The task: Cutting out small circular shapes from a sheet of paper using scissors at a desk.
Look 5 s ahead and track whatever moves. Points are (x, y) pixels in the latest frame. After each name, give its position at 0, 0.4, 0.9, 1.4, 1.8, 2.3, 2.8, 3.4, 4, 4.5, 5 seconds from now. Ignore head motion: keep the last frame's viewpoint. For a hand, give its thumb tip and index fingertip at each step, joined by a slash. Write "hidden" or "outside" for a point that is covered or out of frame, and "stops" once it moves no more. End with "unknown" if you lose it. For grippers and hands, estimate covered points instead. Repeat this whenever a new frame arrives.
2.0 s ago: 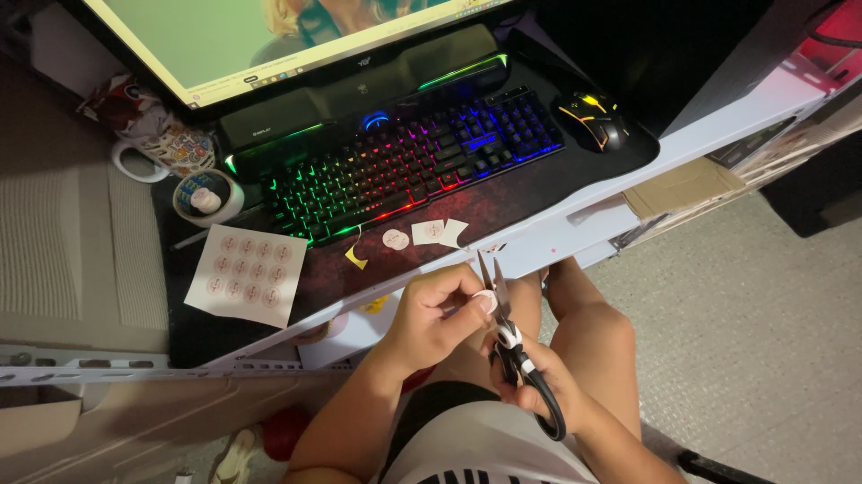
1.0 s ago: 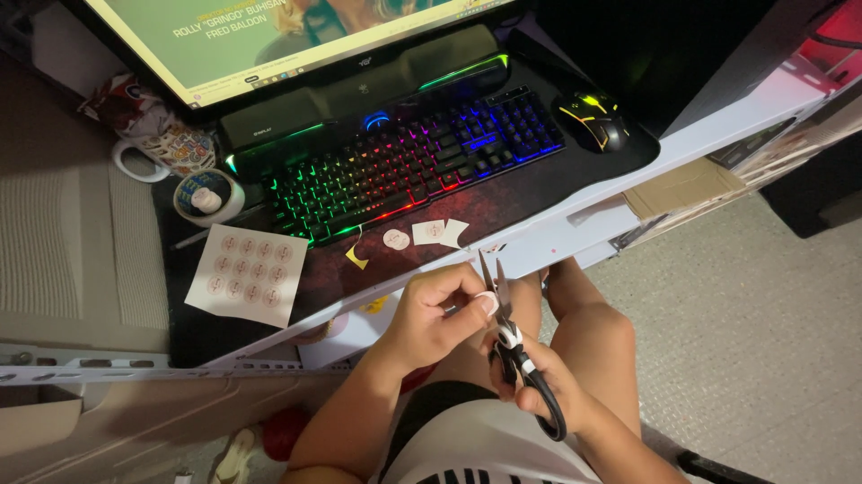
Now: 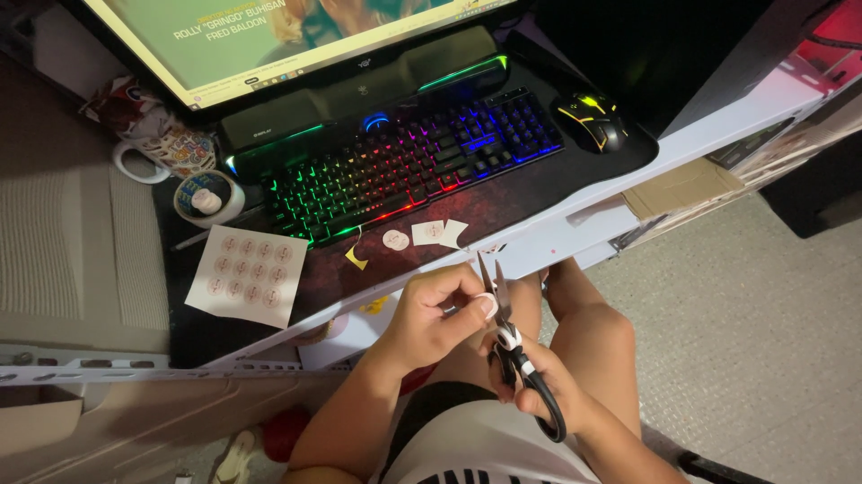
black-handled scissors: (513, 346) (513, 347) (511, 347) (503, 344) (510, 328) (502, 324) (506, 325) (502, 331) (486, 336) (501, 318) (502, 318)
round paper cutout: (486, 302) (485, 304) (482, 303) (475, 300) (469, 282) (402, 224) (399, 239) hidden hidden hidden hidden
left hand: (490, 299)/(477, 316) (487, 300)/(474, 317) (487, 299)/(475, 315) (477, 292)/(465, 308) (465, 278)/(461, 293) (400, 225)/(399, 237) (394, 236)/(377, 243) (437, 246)/(420, 226) (437, 245)/(413, 247) (452, 266)/(429, 233) (429, 239)/(433, 244)
right hand: (527, 399)/(482, 353) (526, 399)/(483, 357) (523, 398)/(482, 358) (514, 390)/(479, 357) (514, 366)/(476, 338) (501, 353)/(471, 338) (500, 354)/(475, 340) (495, 360)/(474, 349) (491, 359)/(466, 357) (510, 332)/(480, 338) (506, 335)/(476, 331)

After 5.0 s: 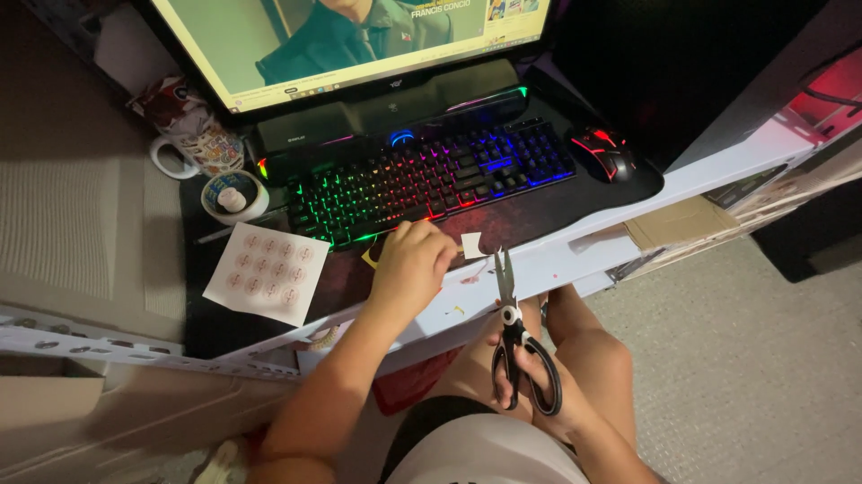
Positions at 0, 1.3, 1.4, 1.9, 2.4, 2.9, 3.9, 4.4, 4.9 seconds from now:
black-handled scissors: (513, 329) (523, 351) stops
square paper piece with red print: hidden (492, 289) (493, 291) (501, 305) stops
left hand: (446, 251)/(449, 256) (491, 291)/(476, 317) (497, 292)/(488, 311) (504, 304)/(499, 315) (503, 303)/(500, 311) (501, 304)/(499, 310) (501, 304)/(497, 314) (503, 309)/(506, 315) (502, 308)/(505, 314)
right hand: (518, 346)/(486, 342) (532, 402)/(503, 336) (535, 412)/(490, 357) (546, 412)/(487, 359) (551, 405)/(485, 357) (547, 404)/(485, 363) (548, 405)/(489, 368) stops

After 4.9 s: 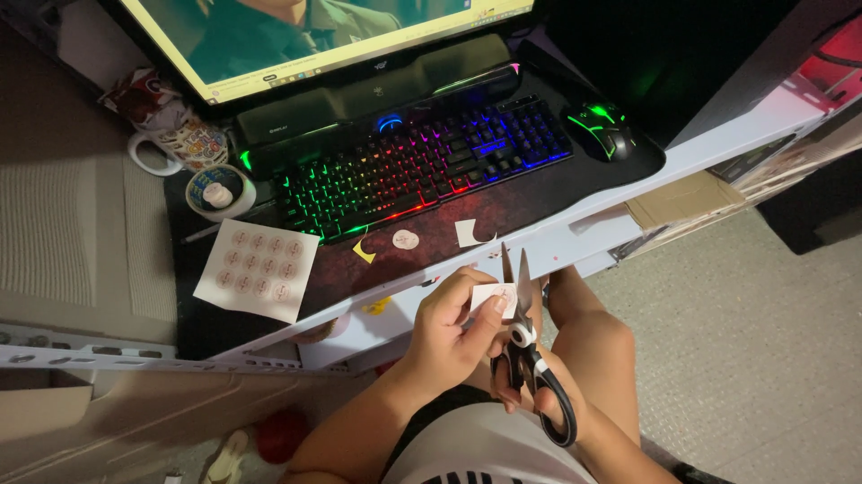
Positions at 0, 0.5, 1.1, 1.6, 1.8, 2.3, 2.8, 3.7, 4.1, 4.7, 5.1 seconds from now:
left hand: (496, 298)/(499, 304) (493, 296)/(495, 308) (492, 298)/(495, 304) (490, 297)/(491, 306) (496, 299)/(492, 313) (495, 298)/(491, 311) (494, 297)/(488, 309) (501, 299)/(497, 316) stops

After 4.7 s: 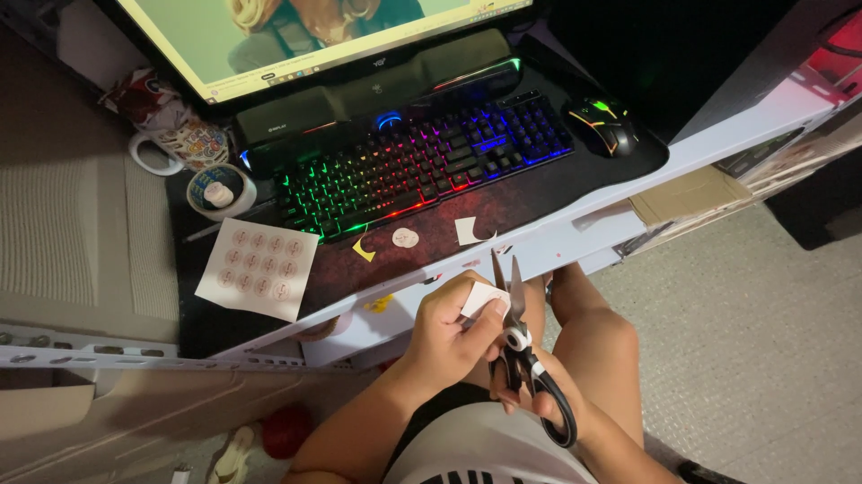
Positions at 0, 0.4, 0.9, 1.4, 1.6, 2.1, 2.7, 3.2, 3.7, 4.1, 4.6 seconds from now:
square paper piece with red print: (486, 301) (485, 301) (484, 298) (484, 295) (485, 295) (490, 300) (498, 296) (504, 288) (507, 294) stops
left hand: (501, 301)/(492, 319) (499, 301)/(492, 321) (497, 299)/(483, 319) (494, 298)/(484, 315) (494, 299)/(481, 318) (502, 302)/(499, 320) (509, 310)/(504, 316) (503, 314)/(484, 295) (514, 312)/(509, 303) (512, 312)/(504, 304) (512, 317)/(500, 303)

